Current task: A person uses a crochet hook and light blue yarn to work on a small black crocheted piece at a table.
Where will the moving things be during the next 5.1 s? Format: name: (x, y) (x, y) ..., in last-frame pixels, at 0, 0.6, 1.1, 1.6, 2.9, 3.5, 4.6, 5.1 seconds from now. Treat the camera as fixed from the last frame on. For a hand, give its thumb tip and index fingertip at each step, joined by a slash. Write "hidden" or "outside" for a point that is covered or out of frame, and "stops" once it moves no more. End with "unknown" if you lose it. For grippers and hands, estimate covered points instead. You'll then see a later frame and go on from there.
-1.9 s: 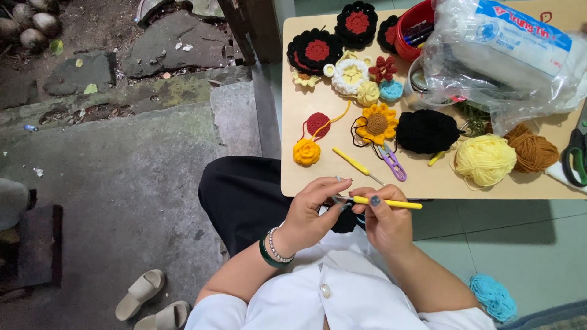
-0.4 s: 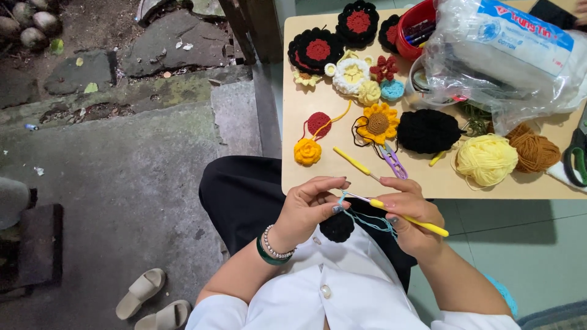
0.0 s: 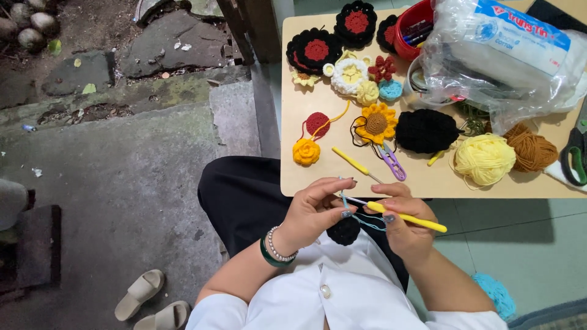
yellow-handled crochet hook: (400, 215) (389, 212) (390, 214) (404, 220) (389, 198) (394, 193) (384, 184) (387, 184)
small black crocheted piece with light blue yarn: (343, 228) (345, 222) (345, 221) (344, 228) (351, 225) (348, 208) (363, 226) (347, 199)
left hand: (350, 212)/(349, 180) (346, 207)/(342, 176) (344, 204)/(339, 174) (347, 211)/(344, 176) (354, 206)/(357, 171) (350, 209)/(346, 167) (338, 215)/(336, 214) (354, 200)/(351, 163)
right hand: (388, 211)/(384, 207) (385, 204)/(379, 205) (384, 211)/(379, 206) (392, 220)/(388, 216) (376, 192)/(380, 191) (385, 187)/(392, 184) (365, 189)/(366, 187) (375, 180)/(381, 178)

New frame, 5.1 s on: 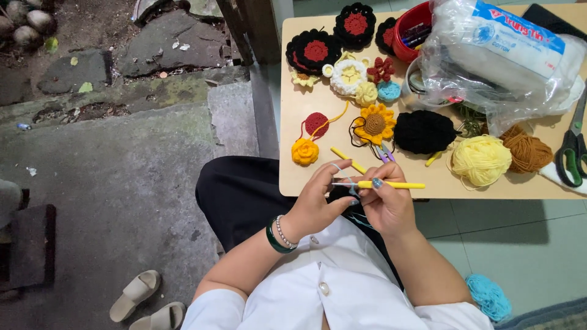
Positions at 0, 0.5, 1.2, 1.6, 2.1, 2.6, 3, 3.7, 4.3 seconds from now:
yellow-handled crochet hook: (384, 184) (382, 182) (391, 190) (393, 182) (390, 178) (401, 178) (404, 181) (361, 232) (392, 237)
small black crocheted piece with light blue yarn: (345, 199) (340, 197) (347, 195) (356, 194) (355, 206) (342, 213) (336, 207) (342, 213) (335, 206)
left hand: (352, 200)/(349, 163) (354, 212)/(352, 167) (357, 204)/(344, 155) (360, 198)/(345, 159) (355, 197)/(350, 160) (344, 208)/(350, 172) (342, 206)/(350, 168) (347, 203)/(347, 169) (338, 202)/(347, 169)
right hand: (373, 180)/(378, 178) (369, 179)/(374, 178) (379, 185)/(384, 185) (389, 178)/(392, 179) (385, 176)/(388, 173) (390, 185)/(392, 180) (389, 186)/(389, 184) (351, 216)/(348, 221) (370, 227)/(369, 230)

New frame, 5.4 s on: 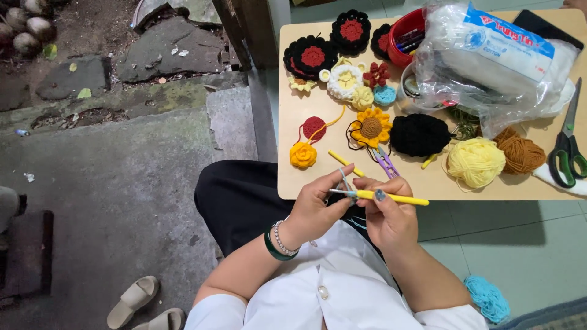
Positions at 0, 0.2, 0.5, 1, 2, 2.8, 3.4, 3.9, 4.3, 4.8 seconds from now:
yellow-handled crochet hook: (384, 196) (382, 193) (389, 194) (391, 188) (397, 181) (359, 222) (372, 229) (399, 202) (389, 193) (385, 174)
small black crocheted piece with light blue yarn: (341, 204) (343, 206) (347, 206) (350, 207) (337, 214) (341, 210) (337, 206) (341, 203) (347, 210) (353, 198)
left hand: (350, 200)/(351, 164) (347, 200)/(346, 162) (349, 197)/(343, 157) (351, 192)/(335, 153) (342, 205)/(348, 166) (345, 199)/(341, 160) (337, 200)/(345, 159) (342, 195)/(351, 153) (346, 203)/(341, 152) (354, 198)/(354, 168)
right hand: (377, 190)/(380, 190) (376, 189)/(378, 191) (380, 189)/(384, 191) (389, 186)/(390, 185) (385, 186)/(381, 184) (351, 210)/(345, 210) (357, 217)/(353, 224) (395, 201)/(386, 201) (382, 189)/(382, 188) (378, 170)/(382, 168)

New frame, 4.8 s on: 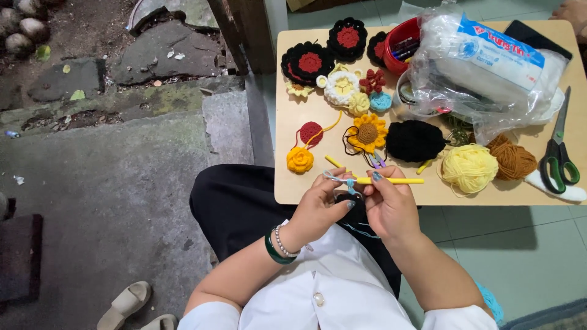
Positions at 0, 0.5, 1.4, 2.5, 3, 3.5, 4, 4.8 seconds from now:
yellow-handled crochet hook: (382, 181) (381, 183) (382, 194) (386, 210) (377, 221) (393, 205) (396, 185) (391, 203)
small black crocheted piece with light blue yarn: (350, 204) (348, 204) (343, 202) (351, 193) (362, 185) (350, 193) (345, 208) (337, 201)
left hand: (351, 204)/(351, 174) (351, 200)/(347, 165) (342, 190)/(334, 153) (321, 178)/(325, 155) (353, 195)/(352, 183) (357, 194)/(357, 179) (348, 203)/(352, 196) (342, 196)/(345, 188)
right hand: (375, 176)/(379, 174) (374, 176)/(377, 175) (372, 185)/(374, 186) (373, 200)/(378, 200) (360, 209)/(361, 208) (383, 196)/(388, 194) (390, 187)/(390, 186) (375, 202)/(371, 197)

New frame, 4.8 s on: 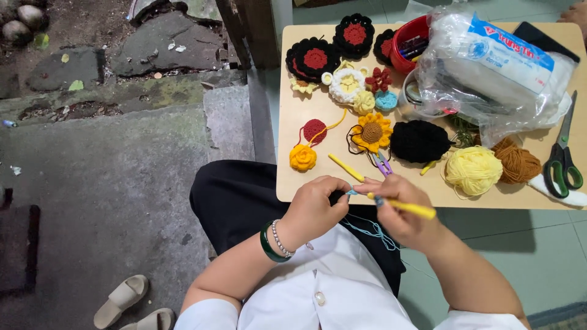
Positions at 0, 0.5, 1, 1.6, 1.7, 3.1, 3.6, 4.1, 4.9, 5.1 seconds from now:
yellow-handled crochet hook: (396, 204) (356, 225) (368, 229) (403, 215) (400, 208) (372, 196) (393, 213) (405, 219) (394, 214) (390, 210)
small black crocheted piece with light blue yarn: (341, 200) (338, 198) (335, 197) (339, 199) (339, 199) (342, 194) (340, 210) (335, 219) (348, 211) (343, 196)
left hand: (346, 195)/(349, 187) (348, 196)/(348, 165) (343, 196)/(351, 170) (347, 195)/(357, 181) (349, 197)/(360, 184) (341, 188)/(330, 162) (343, 202)/(336, 163) (345, 214)/(346, 173) (342, 199)/(342, 163) (340, 193)/(331, 171)
right hand: (380, 203)/(376, 197) (349, 208)/(345, 209) (359, 216)/(350, 224) (392, 212)/(387, 209) (394, 207)/(388, 204) (373, 196)/(369, 190) (385, 214)/(382, 208) (394, 221)/(387, 216) (386, 213)/(380, 210) (387, 205)/(383, 203)

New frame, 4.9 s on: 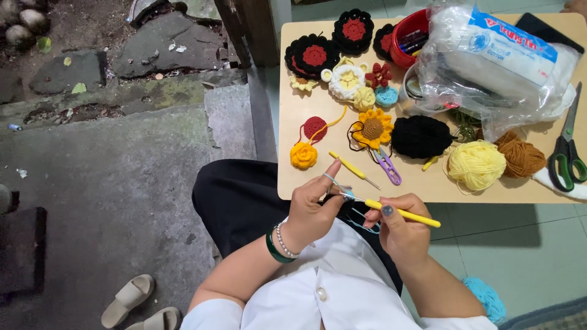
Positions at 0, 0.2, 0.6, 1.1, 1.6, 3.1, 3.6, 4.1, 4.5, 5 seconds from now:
yellow-handled crochet hook: (394, 211) (390, 207) (389, 205) (385, 201) (374, 208) (393, 207) (402, 203) (376, 206) (375, 214) (377, 215)
small black crocheted piece with light blue yarn: (348, 208) (341, 193) (347, 199) (347, 197) (359, 184) (374, 189) (382, 183) (356, 203) (345, 211) (343, 211)
left hand: (341, 197)/(340, 161) (339, 190)/(329, 169) (342, 192)/(326, 153) (328, 175)/(329, 155) (329, 173)/(335, 156) (331, 195)/(342, 176) (359, 211)/(362, 213) (355, 193)/(359, 173) (349, 196)/(349, 177) (345, 188)/(350, 170)
right hand: (386, 210)/(380, 207) (387, 202)/(383, 199) (384, 204)/(383, 198) (380, 197)/(378, 191) (365, 209)/(361, 201) (384, 204)/(385, 197) (389, 196)/(391, 191) (370, 201)/(368, 193) (368, 212)/(364, 201) (376, 213)/(365, 201)

